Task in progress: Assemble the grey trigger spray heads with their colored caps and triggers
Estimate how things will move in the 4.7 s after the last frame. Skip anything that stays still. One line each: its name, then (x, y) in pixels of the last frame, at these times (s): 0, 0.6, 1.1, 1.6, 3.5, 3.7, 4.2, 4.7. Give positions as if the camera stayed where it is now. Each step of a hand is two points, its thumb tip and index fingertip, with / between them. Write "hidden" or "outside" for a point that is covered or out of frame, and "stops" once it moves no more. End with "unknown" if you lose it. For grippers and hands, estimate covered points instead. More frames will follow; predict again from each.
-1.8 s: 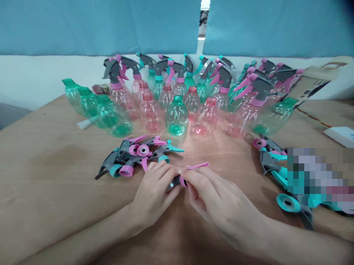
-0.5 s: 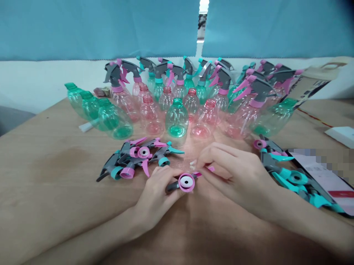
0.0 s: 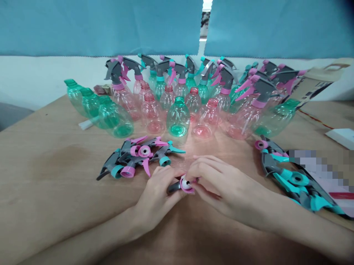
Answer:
grey spray head with pink cap and trigger: (186, 184) (186, 187) (186, 186) (186, 186) (144, 167) stops
grey spray head with teal cap and trigger: (293, 206) (293, 206) (293, 206) (293, 206) (293, 206) (293, 206) (299, 203) (288, 197)
left hand: (189, 186)/(188, 180) (188, 187)/(184, 189) (189, 186)/(184, 188) (191, 188)/(187, 186) (143, 174)/(154, 157) (178, 184)/(190, 174) (272, 185)/(274, 179) (267, 194)/(285, 196)
right hand: (195, 184)/(190, 191) (196, 193)/(186, 194) (194, 183)/(196, 190) (198, 186)/(193, 190) (244, 205)/(231, 193) (273, 200)/(261, 182) (294, 215)/(288, 191) (298, 213)/(291, 203)

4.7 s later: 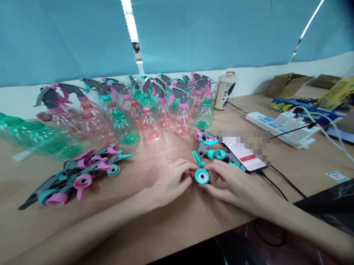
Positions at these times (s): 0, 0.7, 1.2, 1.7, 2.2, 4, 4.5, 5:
grey spray head with teal cap and trigger: (202, 174) (136, 177) (134, 176) (136, 179) (125, 181) (138, 177) (135, 176) (134, 175)
white ring gasket: (202, 177) (137, 176) (135, 176) (137, 179) hidden (139, 176) (132, 174) (133, 173)
left hand: (191, 177)/(202, 174) (140, 182)/(142, 171) (139, 180)/(141, 168) (140, 183)/(146, 170) (131, 179)/(137, 180) (138, 181)/(140, 175) stops
right hand: (207, 184)/(204, 179) (133, 168)/(133, 171) (134, 173)/(119, 175) (136, 180)/(120, 179) (137, 177)/(121, 185) unknown

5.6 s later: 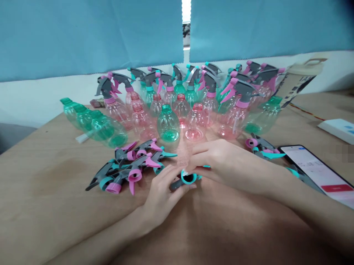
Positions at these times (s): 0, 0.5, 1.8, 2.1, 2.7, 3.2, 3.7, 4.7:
grey spray head with teal cap and trigger: (188, 178) (187, 177) (188, 178) (187, 178) (189, 180) (180, 171) (151, 156) (139, 167)
white ring gasket: (185, 173) hidden (188, 177) (187, 177) (189, 180) (181, 170) (152, 154) (140, 167)
left hand: (195, 185)/(193, 174) (194, 183)/(192, 172) (192, 185)/(193, 181) (192, 184)/(192, 179) (191, 185)/(194, 175) (182, 174)/(184, 163) (151, 159)/(152, 150) unknown

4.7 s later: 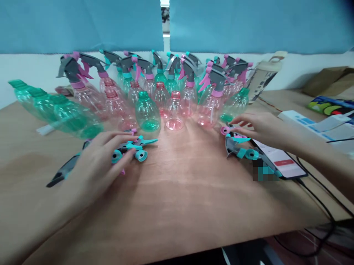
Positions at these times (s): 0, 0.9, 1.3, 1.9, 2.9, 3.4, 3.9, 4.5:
grey spray head with pink cap and trigger: (229, 131) (233, 122) (189, 149) (166, 154) (166, 155) (168, 155) (169, 157) (170, 161)
white ring gasket: hidden hidden (189, 149) (166, 152) (164, 153) (167, 153) (168, 155) hidden
right hand: (231, 129)/(229, 127) (228, 122)/(227, 122) (192, 148)/(190, 151) (169, 148)/(169, 147) (176, 158)/(175, 164) (180, 155)/(177, 160) unknown

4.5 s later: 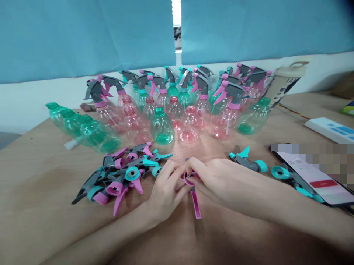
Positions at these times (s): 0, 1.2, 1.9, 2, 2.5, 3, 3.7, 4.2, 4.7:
white ring gasket: hidden (188, 173) (188, 171) (188, 171) (190, 174) (191, 176) (191, 179) stops
left hand: (190, 180)/(190, 178) (193, 178)/(192, 170) (193, 177)/(191, 170) (194, 178)/(191, 170) (192, 179)/(192, 170) (191, 180)/(191, 177) (192, 183)/(193, 173) (191, 182)/(194, 171) (191, 181)/(190, 176)
right hand: (204, 179)/(199, 181) (194, 176)/(202, 180) (198, 176)/(206, 181) (199, 176)/(207, 181) (199, 170)/(205, 179) (198, 181)/(200, 181) (208, 183)/(204, 185) (214, 188)/(202, 191) (210, 190)/(204, 192)

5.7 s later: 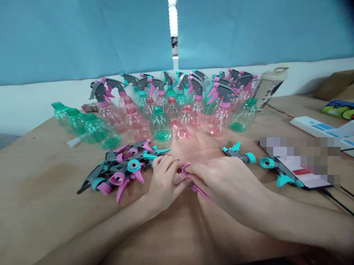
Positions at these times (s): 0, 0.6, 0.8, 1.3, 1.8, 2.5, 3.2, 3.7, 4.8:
grey spray head with pink cap and trigger: (188, 173) (147, 156) (124, 146) (128, 153) stops
grey spray head with teal cap and trigger: (240, 156) (240, 156) (240, 156) (240, 156) (245, 156) (216, 166) (204, 161) (202, 159) (201, 159)
grey spray head with teal cap and trigger: (273, 167) (273, 167) (273, 167) (273, 167) (266, 169) (239, 156) (232, 162) stops
left hand: (189, 174)/(187, 168) (150, 161)/(144, 150) (134, 148)/(126, 145) (131, 150)/(122, 144) (237, 168)/(237, 159) (210, 170)/(216, 164) (207, 167)/(205, 157) (204, 165)/(203, 158) (208, 168)/(204, 158)
right hand: (201, 178)/(199, 181) (230, 182)/(217, 172) (240, 160)/(232, 155) (259, 170)/(249, 153) (266, 198)/(253, 156) (238, 183)/(224, 148) (212, 153)/(205, 148) (208, 160)/(195, 152) (207, 161)/(193, 153)

